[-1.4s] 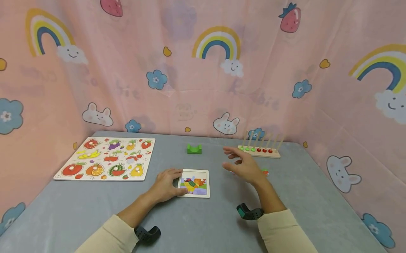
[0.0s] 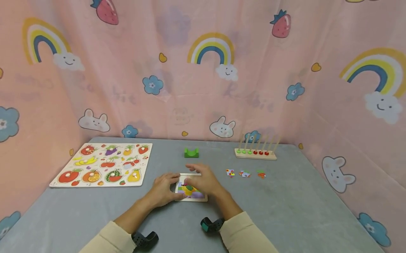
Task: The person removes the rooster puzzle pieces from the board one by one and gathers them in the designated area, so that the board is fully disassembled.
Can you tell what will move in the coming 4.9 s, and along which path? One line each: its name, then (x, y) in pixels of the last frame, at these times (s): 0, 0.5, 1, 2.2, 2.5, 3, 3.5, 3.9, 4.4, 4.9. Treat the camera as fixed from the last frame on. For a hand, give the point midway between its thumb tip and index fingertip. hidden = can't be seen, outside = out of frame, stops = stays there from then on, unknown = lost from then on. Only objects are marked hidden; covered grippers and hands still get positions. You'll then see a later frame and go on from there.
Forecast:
purple and green jigsaw piece: (181, 186) (181, 186) (183, 185) (185, 184) (192, 180) (205, 172) (221, 170) (230, 170) (234, 174) (233, 180)
right hand: (191, 172) (189, 183) (192, 182) (191, 180) (197, 177) (211, 173) (225, 169) (236, 170) (239, 173) (238, 179)

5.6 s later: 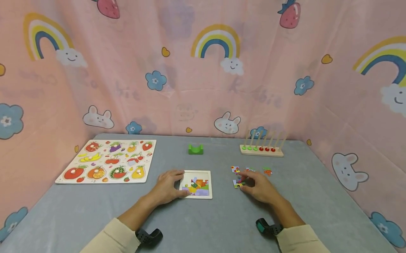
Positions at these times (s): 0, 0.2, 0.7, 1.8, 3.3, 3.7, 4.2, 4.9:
right hand: (244, 180) (245, 180) (245, 174) (229, 159) (202, 168) (201, 173) (200, 178) (204, 178)

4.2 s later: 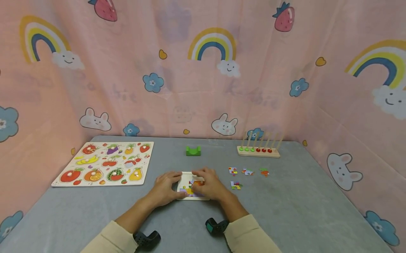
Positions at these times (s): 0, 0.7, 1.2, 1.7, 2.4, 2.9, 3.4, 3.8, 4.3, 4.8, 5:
green, blue and orange jigsaw piece: (192, 184) (192, 184) (192, 183) (193, 182) (194, 176) (203, 172) (214, 172) (225, 170) (239, 169) (249, 171) (252, 172)
right hand: (197, 179) (201, 180) (199, 180) (198, 179) (200, 173) (210, 170) (221, 168) (231, 167) (246, 166) (255, 167) (257, 167)

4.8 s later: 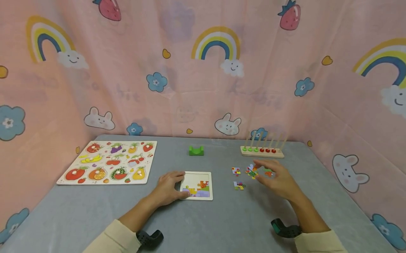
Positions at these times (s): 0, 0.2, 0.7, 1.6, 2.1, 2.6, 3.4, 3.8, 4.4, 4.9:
green, blue and orange jigsaw piece: (252, 171) (255, 172) (256, 179) (256, 186) stops
right hand: (258, 167) (261, 168) (263, 175) (261, 181) (259, 176) (255, 167) (231, 161) (221, 162) (209, 167) (206, 175)

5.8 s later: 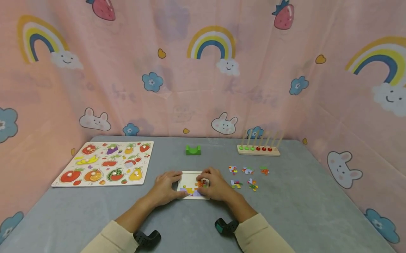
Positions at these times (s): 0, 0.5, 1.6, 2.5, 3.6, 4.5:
orange jigsaw piece: (200, 183) (200, 183) (201, 176) (215, 170) (247, 169) (265, 173)
right hand: (203, 184) (205, 182) (207, 172) (223, 167) (254, 166) (271, 170)

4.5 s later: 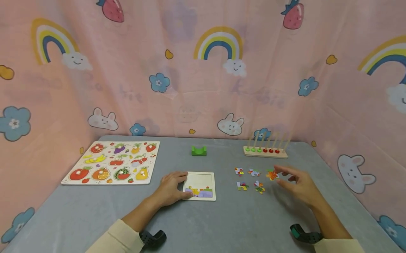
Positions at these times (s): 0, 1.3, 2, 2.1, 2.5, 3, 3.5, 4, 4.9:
orange jigsaw piece: (272, 176) (275, 187) stops
right hand: (279, 172) (282, 183) (283, 177) (282, 174) (276, 169) (255, 164) (240, 163) (226, 164) (204, 169)

